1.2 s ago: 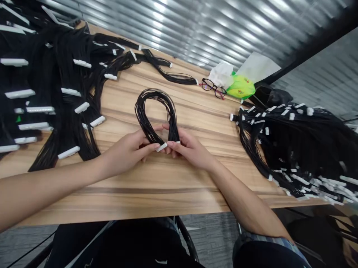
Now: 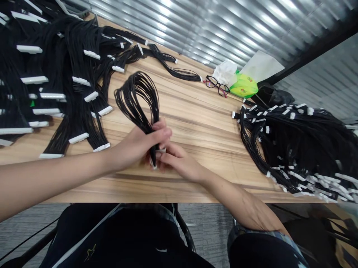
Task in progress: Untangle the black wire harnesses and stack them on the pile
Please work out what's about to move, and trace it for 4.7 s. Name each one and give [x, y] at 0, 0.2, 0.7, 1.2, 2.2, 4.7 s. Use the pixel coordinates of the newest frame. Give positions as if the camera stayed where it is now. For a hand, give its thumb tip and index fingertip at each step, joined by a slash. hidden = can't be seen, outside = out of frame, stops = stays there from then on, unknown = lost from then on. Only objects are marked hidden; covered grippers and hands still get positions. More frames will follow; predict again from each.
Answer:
black wire harness with white connectors: [141, 109] [131, 107] [172, 118] [161, 131] [152, 123] [173, 108]
right hand: [149, 155]/[149, 157] [148, 153]/[151, 137] [159, 144]/[157, 152] [154, 162]/[153, 171] [167, 143]/[171, 165] [183, 146]/[173, 158]

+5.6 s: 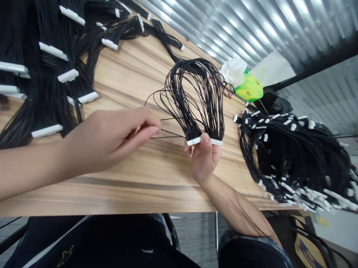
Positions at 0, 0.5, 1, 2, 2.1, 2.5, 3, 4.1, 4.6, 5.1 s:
black wire harness with white connectors: [194, 100] [172, 103] [160, 106] [134, 125] [138, 123] [187, 102] [176, 107] [176, 109] [189, 105] [190, 100]
left hand: [153, 133]/[150, 135] [151, 106]/[150, 116] [151, 111]/[158, 110] [154, 141]/[167, 147] [154, 138]/[167, 141] [160, 125]/[159, 114] [145, 139]/[155, 144] [159, 168]/[135, 157] [156, 123]/[154, 122] [151, 120]/[146, 119]
right hand: [204, 132]/[191, 144] [185, 149]/[175, 162] [173, 152]/[171, 169] [168, 166]/[169, 181] [171, 164]/[170, 180] [198, 149]/[180, 162] [189, 150]/[174, 163] [191, 131]/[180, 148] [200, 143]/[191, 155] [189, 153]/[180, 157]

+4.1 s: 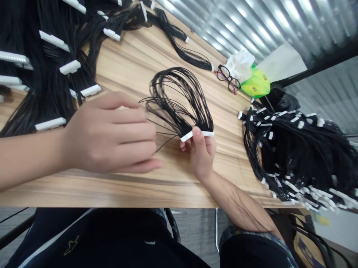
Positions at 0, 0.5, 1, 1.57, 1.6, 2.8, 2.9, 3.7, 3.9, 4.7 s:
black wire harness with white connectors: [180, 103] [194, 98] [195, 93] [177, 102] [176, 103] [138, 124] [139, 123] [178, 104] [176, 105] [174, 107]
left hand: [162, 162]/[138, 151] [160, 117]/[157, 116] [154, 113]/[149, 112] [146, 102]/[151, 110] [145, 104]/[148, 113] [163, 143]/[172, 148] [163, 140]/[173, 146] [149, 131]/[169, 138] [155, 135]/[164, 143] [160, 145]/[165, 144]
right hand: [195, 125]/[184, 143] [204, 138]/[195, 150] [193, 149]/[183, 152] [189, 147]/[180, 158] [188, 146]/[180, 158] [168, 169]/[170, 180] [169, 168]/[170, 178] [191, 144]/[179, 157] [187, 143]/[178, 155] [181, 143]/[173, 156]

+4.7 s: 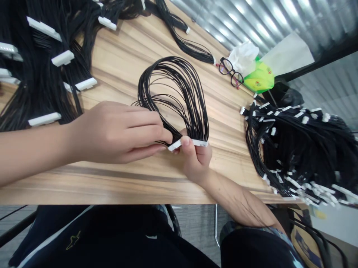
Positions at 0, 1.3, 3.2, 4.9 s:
black wire harness with white connectors: [173, 100] [195, 93] [126, 136] [173, 101]
left hand: [159, 141]/[164, 140] [155, 116]/[158, 118] [162, 142]/[166, 153] [162, 110]/[156, 137]
right hand: [181, 139]/[173, 152] [206, 123]/[192, 138] [168, 165]/[174, 180] [184, 134]/[171, 149]

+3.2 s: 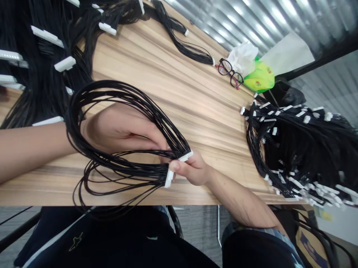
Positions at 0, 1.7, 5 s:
black wire harness with white connectors: [126, 138] [171, 103] [192, 96]
left hand: [161, 143]/[166, 154] [161, 113]/[155, 139] [153, 108]/[151, 116]
right hand: [167, 167]/[174, 182] [184, 135]/[171, 150] [204, 133]/[191, 144]

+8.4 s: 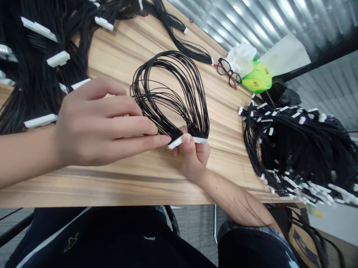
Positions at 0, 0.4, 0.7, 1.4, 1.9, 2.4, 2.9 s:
black wire harness with white connectors: [171, 97] [171, 99] [163, 104] [171, 100] [157, 110] [151, 118] [143, 128]
right hand: [184, 135]/[175, 149] [183, 132]/[174, 149] [173, 134]/[170, 153] [186, 129]/[176, 147] [169, 142]/[170, 158] [166, 148]/[164, 164] [161, 158]/[164, 171]

